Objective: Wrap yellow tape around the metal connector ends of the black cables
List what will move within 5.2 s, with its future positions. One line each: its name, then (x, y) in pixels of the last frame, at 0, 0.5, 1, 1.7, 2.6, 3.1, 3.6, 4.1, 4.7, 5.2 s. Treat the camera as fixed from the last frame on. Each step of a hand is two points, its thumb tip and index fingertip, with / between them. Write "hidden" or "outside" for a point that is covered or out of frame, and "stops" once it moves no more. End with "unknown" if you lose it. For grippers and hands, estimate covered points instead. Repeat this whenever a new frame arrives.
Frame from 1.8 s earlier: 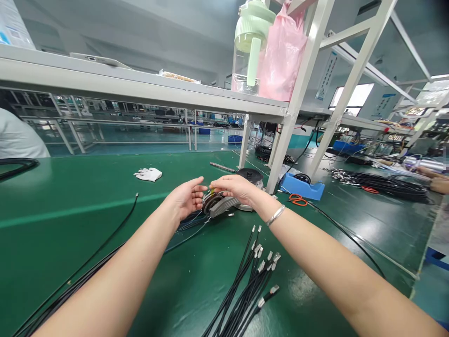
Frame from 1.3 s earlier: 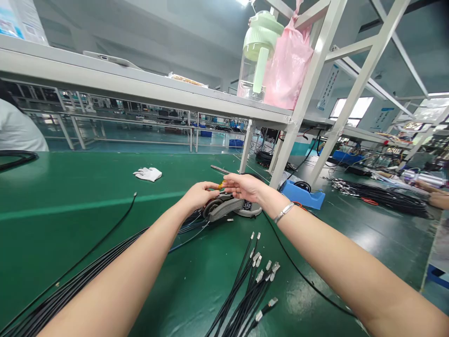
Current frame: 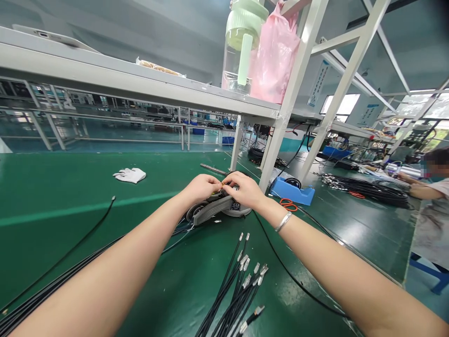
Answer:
right hand: (225, 187)/(222, 187) (230, 184)/(230, 188) (234, 186)/(234, 190) (234, 185)/(233, 189) stops

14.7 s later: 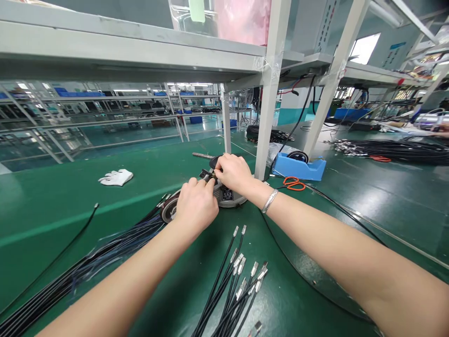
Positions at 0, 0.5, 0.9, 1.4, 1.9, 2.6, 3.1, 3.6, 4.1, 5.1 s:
yellow tape strip: (213, 175) (213, 175) (212, 174) (208, 178) (204, 182) (201, 184) (199, 185) (199, 184) (199, 185) (201, 181)
left hand: (209, 194)/(212, 181) (213, 194)/(211, 178) (215, 193)/(212, 181) (219, 190)/(214, 184) (217, 202)/(214, 188) (180, 195)/(185, 197) (173, 200)/(175, 200) (174, 206)/(174, 203) (172, 206)/(179, 195) (182, 188)/(183, 190)

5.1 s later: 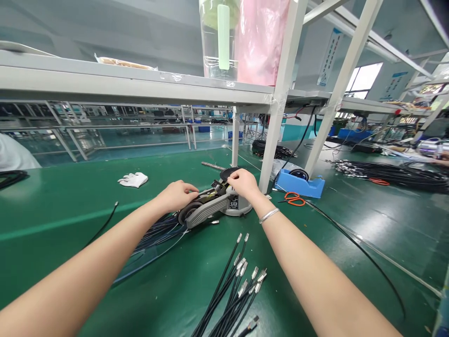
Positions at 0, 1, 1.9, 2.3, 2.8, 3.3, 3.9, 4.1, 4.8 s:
yellow tape strip: (215, 190) (218, 189) (218, 188) (220, 187) (220, 187) (220, 187) (222, 188) (222, 188) (225, 185)
left hand: (199, 195)/(198, 196) (210, 196)/(206, 198) (211, 192)/(208, 194) (215, 189)/(212, 192) (216, 193)/(214, 194) (217, 195)/(213, 195) (218, 193)/(212, 195) (214, 193)/(211, 192) (226, 201)/(224, 191)

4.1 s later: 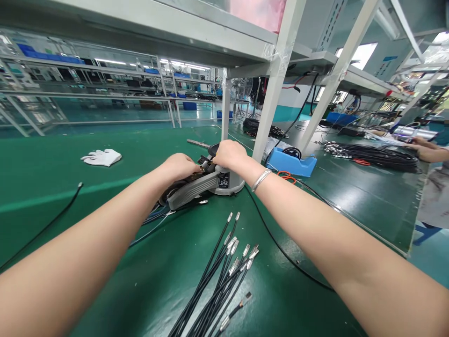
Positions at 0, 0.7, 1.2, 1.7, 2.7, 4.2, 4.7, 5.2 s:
yellow tape strip: (208, 165) (212, 161) (212, 161) (210, 163) (203, 166) (216, 158) (215, 158) (211, 159)
left hand: (200, 169)/(196, 169) (214, 178)/(211, 168) (214, 177)/(210, 173) (214, 176)/(210, 173) (215, 216)/(212, 212) (211, 168)/(205, 171) (207, 168)/(203, 171) (202, 172)/(202, 172)
right hand: (215, 160)/(218, 156) (215, 159)/(217, 154) (215, 158)/(218, 155) (213, 156)/(212, 154) (227, 162)/(224, 167) (228, 152)/(225, 154) (226, 149)/(225, 150) (218, 159)/(209, 157)

